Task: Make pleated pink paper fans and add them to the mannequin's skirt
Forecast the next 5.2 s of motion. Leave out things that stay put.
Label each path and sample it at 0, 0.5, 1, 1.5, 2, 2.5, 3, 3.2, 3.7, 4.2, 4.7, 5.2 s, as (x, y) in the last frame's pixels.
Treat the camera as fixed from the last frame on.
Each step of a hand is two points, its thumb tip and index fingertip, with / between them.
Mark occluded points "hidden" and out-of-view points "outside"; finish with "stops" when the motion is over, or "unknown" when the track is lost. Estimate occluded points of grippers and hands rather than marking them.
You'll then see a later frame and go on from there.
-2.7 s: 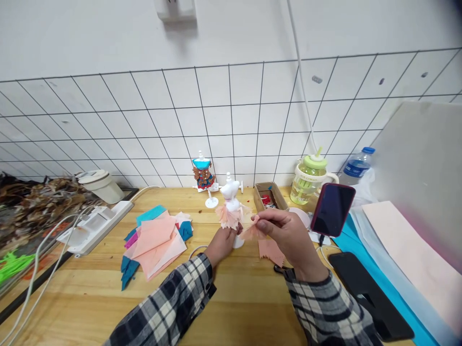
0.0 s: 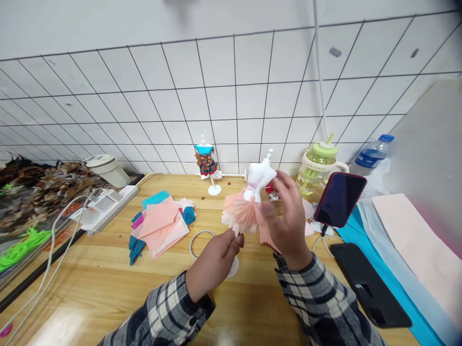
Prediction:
white mannequin with pink skirt: (248, 200) (244, 201) (227, 196) (220, 193) (232, 198) (233, 199) stops
pleated pink paper fan: (245, 212) (241, 207) (227, 200) (222, 196) hidden hidden hidden hidden hidden hidden hidden hidden
pink paper strip for a fan: (266, 237) (266, 237) (266, 237) (266, 237) (266, 237) (266, 237) (266, 237) (266, 237) (266, 237) (266, 237) (276, 238) (223, 271)
thin white tape ring: (203, 244) (203, 244) (203, 244) (203, 244) (203, 244) (203, 244) (205, 249) (203, 249) (203, 250) (204, 246) (201, 231) (201, 231)
left hand: (241, 237)/(237, 252) (239, 236)/(237, 249) (230, 228)/(229, 242) (225, 227)/(229, 235) (232, 216)/(233, 224) (235, 215)/(236, 218) (213, 243)/(209, 239) (206, 260)/(201, 256) (201, 256)/(213, 253) (207, 261)/(214, 254) (210, 254)/(212, 247) (212, 272)/(221, 267)
right hand: (267, 201)/(269, 180) (238, 232)/(230, 224) (255, 212)/(240, 203) (270, 208)/(253, 202) (271, 251)/(260, 245) (278, 248)/(270, 246) (286, 246)/(278, 244) (286, 245)/(279, 244) (246, 265)/(243, 252) (272, 243)/(269, 238) (286, 235)/(286, 231) (234, 283)/(227, 277)

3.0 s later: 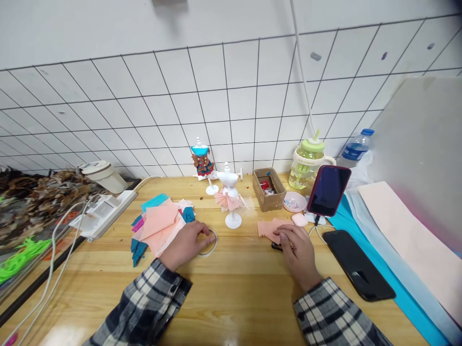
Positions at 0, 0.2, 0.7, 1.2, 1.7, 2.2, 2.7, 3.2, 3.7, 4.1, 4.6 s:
pink paper strip for a fan: (269, 229) (269, 229) (269, 229) (269, 229) (273, 230) (224, 263) (230, 273) (225, 264) (228, 259) (229, 254) (229, 253)
thin white tape ring: (206, 242) (205, 243) (205, 243) (206, 242) (202, 228) stops
left hand: (214, 238)/(210, 235) (208, 256)/(202, 253) (203, 251)/(214, 248) (209, 257)/(215, 249) (211, 250)/(213, 243) (214, 265)/(223, 260) (217, 267)/(232, 261) (213, 243)/(223, 236) (225, 267)/(231, 260) (232, 288)/(235, 289) (231, 283)/(234, 285)
right hand: (282, 235)/(274, 234) (282, 235)/(275, 235) (246, 256)/(242, 244) (269, 234)/(266, 230) (282, 226)/(282, 223) (235, 274)/(229, 269) (242, 263)/(238, 255) (235, 284)/(237, 278) (236, 284)/(235, 286) (238, 282)/(237, 283) (239, 280)/(239, 284)

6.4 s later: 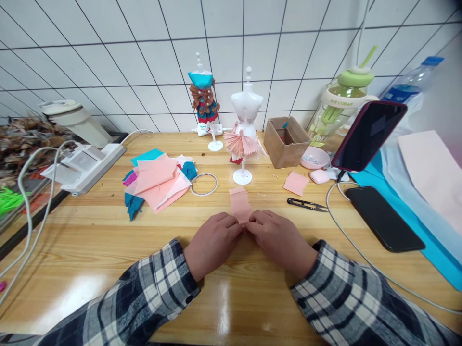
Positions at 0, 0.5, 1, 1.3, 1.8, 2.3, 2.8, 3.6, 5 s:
pink paper strip for a fan: (240, 207) (239, 208) (241, 209) (243, 210) (242, 212) (244, 214) (244, 217) (242, 220) (243, 227)
left hand: (242, 233)/(244, 234) (242, 232)/(243, 234) (241, 232)/(243, 233) (240, 232)/(243, 232) (240, 232)/(243, 231) (239, 233)/(245, 231) (239, 233)/(244, 232) (240, 232)/(244, 229) (238, 229)/(235, 230)

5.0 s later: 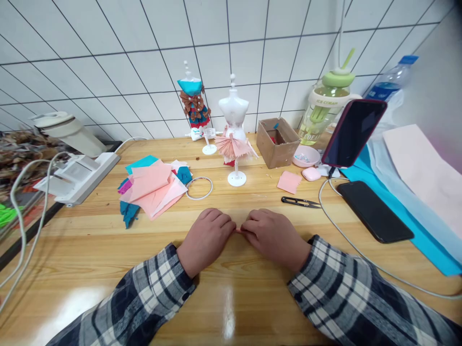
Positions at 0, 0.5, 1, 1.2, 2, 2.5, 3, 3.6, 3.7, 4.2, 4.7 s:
pink paper strip for a fan: (239, 229) (240, 230) (237, 217) (237, 217) (234, 244) (239, 230) (238, 230) (236, 234) (233, 229) (225, 217) (229, 224)
left hand: (234, 231)/(231, 232) (234, 231)/(236, 233) (239, 221)/(239, 217) (237, 220)/(237, 218) (241, 231)/(241, 244) (240, 233)/(244, 230) (237, 232)/(239, 231) (233, 234)/(233, 236) (233, 230)/(232, 233) (226, 219)/(225, 222) (232, 222)/(229, 225)
right hand: (243, 231)/(247, 235) (243, 231)/(240, 233) (240, 220)/(238, 221) (238, 220)/(236, 223) (238, 230)/(238, 229) (243, 229)/(243, 230) (240, 231)/(244, 233) (258, 194)/(259, 194) (256, 194)/(258, 195) (250, 197)/(250, 199) (232, 226)/(235, 228)

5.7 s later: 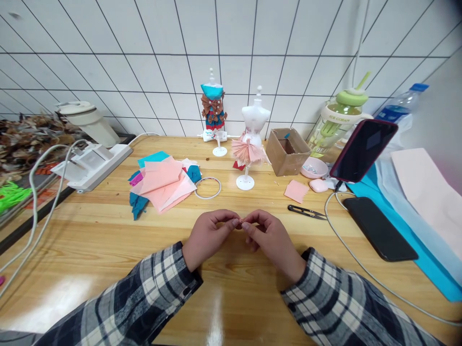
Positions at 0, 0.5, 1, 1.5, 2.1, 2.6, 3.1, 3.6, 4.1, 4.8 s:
pink paper strip for a fan: (240, 224) (242, 227) (243, 239) (235, 233) (242, 236) (232, 232) (233, 241) (235, 241) (239, 227) (240, 233)
left hand: (240, 221)/(241, 224) (239, 223)/(240, 228) (242, 241)/(242, 244) (242, 225)/(240, 233) (240, 240)/(241, 242) (240, 224)/(236, 232) (244, 233)/(240, 241) (244, 231)/(239, 243) (246, 233)/(244, 232) (244, 225)/(239, 230)
right hand: (241, 225)/(244, 226) (244, 231)/(243, 229) (250, 237)/(246, 241) (247, 237)/(242, 236) (247, 237)/(247, 240) (248, 240)/(241, 235) (244, 234)/(242, 233) (248, 236)/(242, 223) (251, 225)/(251, 227) (244, 229)/(246, 233)

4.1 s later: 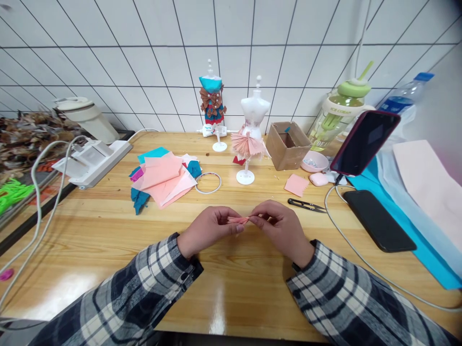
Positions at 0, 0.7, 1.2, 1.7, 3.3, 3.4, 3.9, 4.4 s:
white mannequin with pink skirt: (250, 137) (250, 137) (250, 137) (250, 137) (250, 137) (250, 137) (250, 137) (259, 141)
pink paper strip for a fan: (239, 220) (240, 226) (244, 228) (241, 224) (243, 222) (243, 220) (258, 209) (281, 157)
left hand: (246, 226)/(244, 225) (244, 218)/(239, 223) (243, 219)/(240, 220) (239, 213)/(235, 219) (253, 234)/(246, 207) (253, 233)/(245, 206) (234, 200)/(229, 185) (257, 182)/(255, 194)
right hand: (250, 218)/(251, 219) (244, 222)/(246, 226) (245, 225)/(243, 220) (245, 223)/(242, 220) (249, 219)/(250, 216) (250, 217)/(249, 215) (264, 198)/(261, 202) (293, 140)/(284, 147)

